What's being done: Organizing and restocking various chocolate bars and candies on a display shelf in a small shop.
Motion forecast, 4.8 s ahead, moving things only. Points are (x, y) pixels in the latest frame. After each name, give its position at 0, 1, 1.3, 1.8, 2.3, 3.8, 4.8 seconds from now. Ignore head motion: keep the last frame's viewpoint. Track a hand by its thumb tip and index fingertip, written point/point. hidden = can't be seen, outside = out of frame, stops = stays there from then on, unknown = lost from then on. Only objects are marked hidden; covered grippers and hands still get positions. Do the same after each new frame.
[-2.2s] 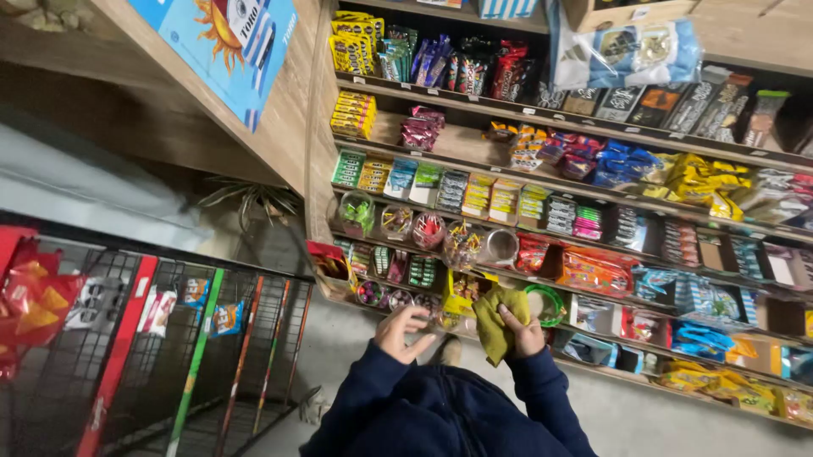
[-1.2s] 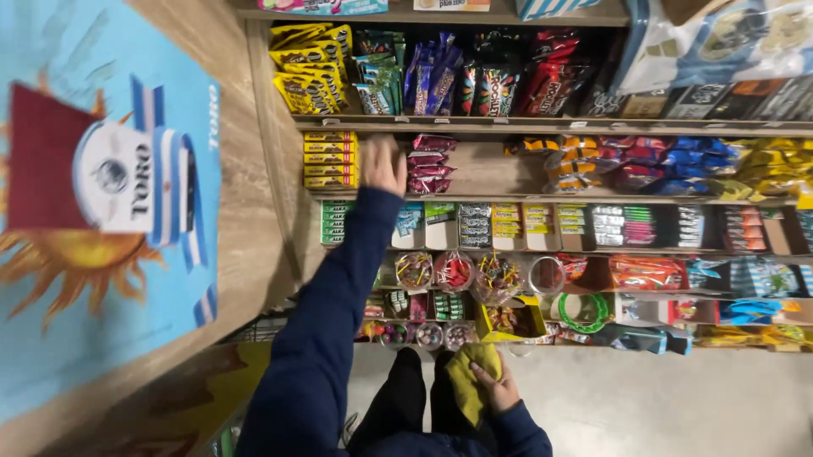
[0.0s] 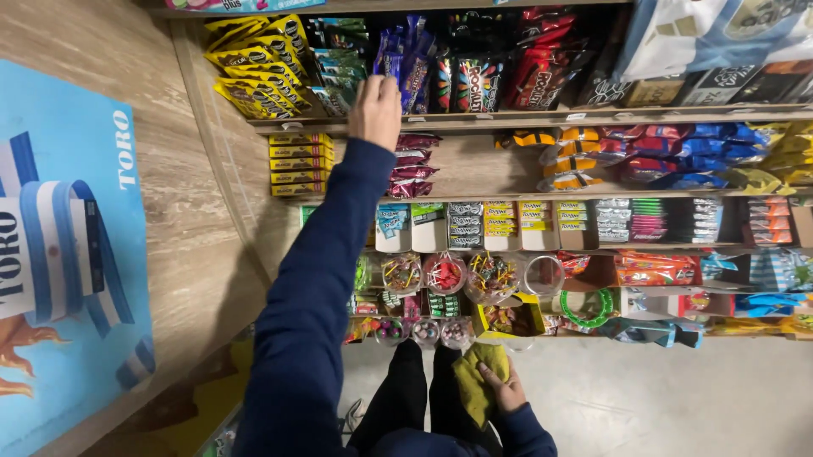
black Rocklets candy packet: (478, 85) (476, 78) (465, 75) (458, 71) (456, 68) (442, 58) (437, 66)
left hand: (395, 87)/(387, 73) (471, 103)/(454, 74) (460, 114)/(464, 108) (456, 118)/(459, 113) (447, 105)/(456, 99) (439, 84)/(450, 76) (436, 97)/(450, 73)

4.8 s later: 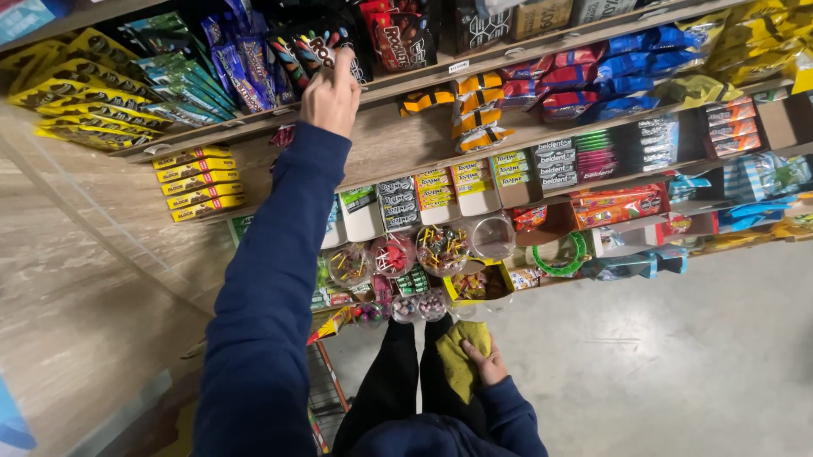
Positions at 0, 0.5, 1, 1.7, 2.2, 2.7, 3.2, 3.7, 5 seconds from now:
yellow-green cleaning cloth: (462, 355) (464, 355) (462, 355) (454, 352) (446, 364) (412, 412) outside outside outside
left hand: (349, 81)/(351, 53) (348, 86)/(346, 59) (345, 87)/(343, 63) (356, 88)/(349, 66) (364, 127)/(356, 100) (382, 394)/(378, 377) (384, 403)/(383, 393) (511, 446)/(512, 438) (742, 358)/(718, 355)
right hand: (465, 344)/(469, 327) (467, 345)/(471, 328) (467, 346)/(471, 328) (465, 342)/(468, 327) (470, 346)/(466, 332) (461, 353)/(442, 347) (502, 407)/(470, 397) (622, 427)/(581, 407) (766, 355)/(715, 334)

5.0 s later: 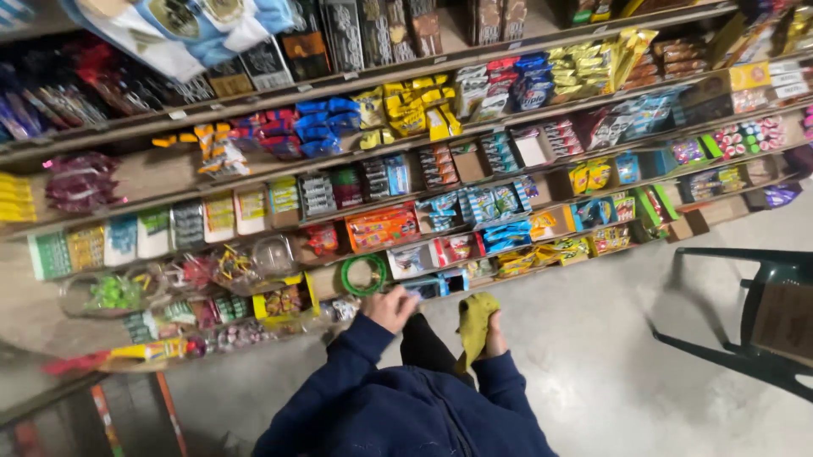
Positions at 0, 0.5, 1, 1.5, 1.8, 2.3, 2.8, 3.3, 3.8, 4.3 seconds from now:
yellow-green cleaning cloth: (474, 328) (471, 285) (380, 237) (369, 186) (363, 187) stops
brown Cofler bar with lime-green ends: (426, 28) (426, 28) (426, 28) (426, 28) (426, 28) (437, 22) (493, 13) (451, 163) outside outside
left hand: (416, 298)/(406, 300) (483, 312)/(453, 274) (387, 246)/(363, 234) (410, 223)/(383, 204) (430, 248)/(412, 228) (459, 274)/(438, 260) (460, 249)/(446, 238) (448, 192)/(447, 189) outside (454, 263)/(446, 255)
right hand: (501, 309)/(472, 302) (496, 285)/(468, 284) (482, 304)/(468, 308) (477, 311)/(473, 310) (472, 277)/(470, 269) (450, 17)/(458, 4) (478, 21)/(482, 9) (472, 159)/(467, 133) (476, 209)/(473, 204) (444, 29)/(450, 28)

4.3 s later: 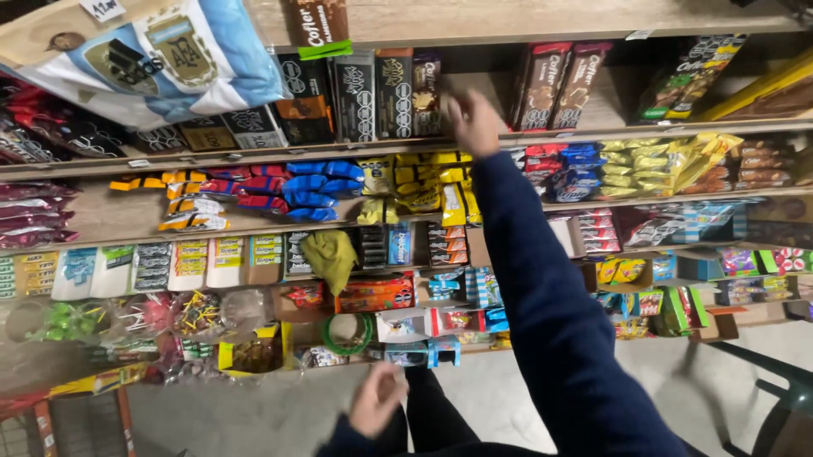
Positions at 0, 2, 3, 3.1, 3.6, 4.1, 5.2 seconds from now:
Cofler bar with red ends: (542, 86) (542, 86) (542, 86) (542, 86) (542, 86) (527, 76) outside
left hand: (405, 389)/(399, 373) (318, 357)/(315, 348) (340, 286)/(324, 270) (349, 276)/(334, 262) (466, 189)/(463, 167) (526, 95)/(513, 77) outside

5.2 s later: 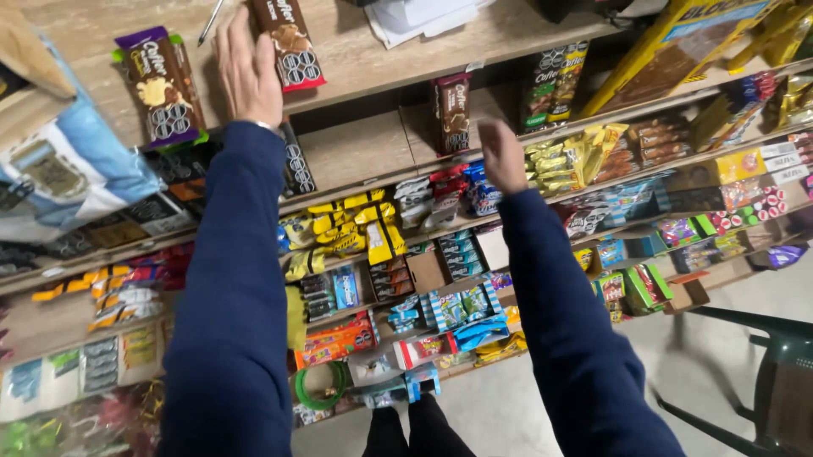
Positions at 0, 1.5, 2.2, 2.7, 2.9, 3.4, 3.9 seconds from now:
Cofler bar with red ends: (287, 38) (254, 24) stops
Cofler bar with magenta ends: (452, 113) (319, 32) (301, 36) stops
black and green Cofler almond bars: (542, 89) (542, 89) (543, 70) (530, 77) (514, 104) (384, 39) (376, 15)
left hand: (260, 34)/(243, 4) (294, 44)/(270, 18) (288, 45)/(263, 24) (284, 44)/(254, 24) (281, 44)/(252, 25) (290, 53)/(260, 29) (293, 61)/(264, 35)
right hand: (482, 141)/(481, 127) (332, 54)/(354, 32) (518, 88)/(566, 73) (507, 98)/(553, 61) (488, 115)/(522, 81) outside outside

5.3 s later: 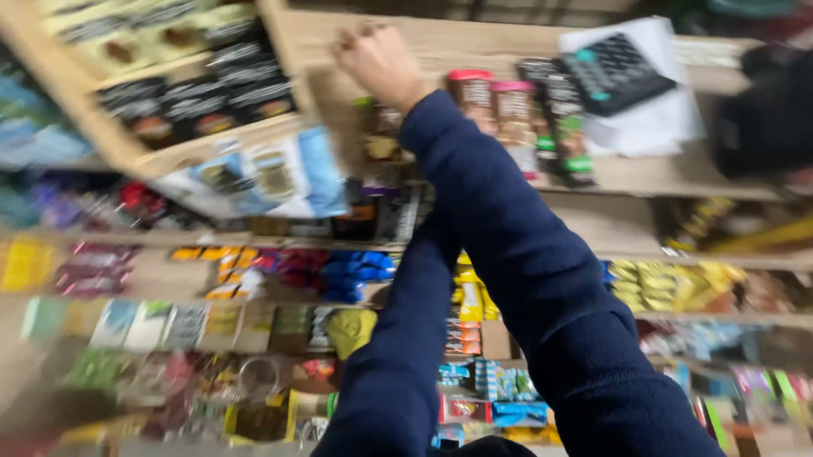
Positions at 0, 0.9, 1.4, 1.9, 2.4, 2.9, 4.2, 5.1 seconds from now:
yellow-green cleaning cloth: (351, 330) (351, 330) (351, 330) (351, 330) (351, 330) (351, 330) (476, 399) (481, 197)
yellow and brown chocolate bar: (700, 225) (700, 225) (639, 222) (579, 124) (551, 135) hidden hidden hidden
left hand: (489, 146)/(472, 114) (500, 128)/(496, 102) (482, 132)/(479, 108) (470, 135)/(466, 107) (472, 131)/(467, 104) unknown
right hand: (360, 63)/(361, 59) (681, 235)/(701, 232) (641, 231)/(671, 217) (567, 129)/(629, 93) (562, 268)/(588, 259) outside/(482, 453) (488, 413)/(478, 390) (508, 217)/(507, 206)

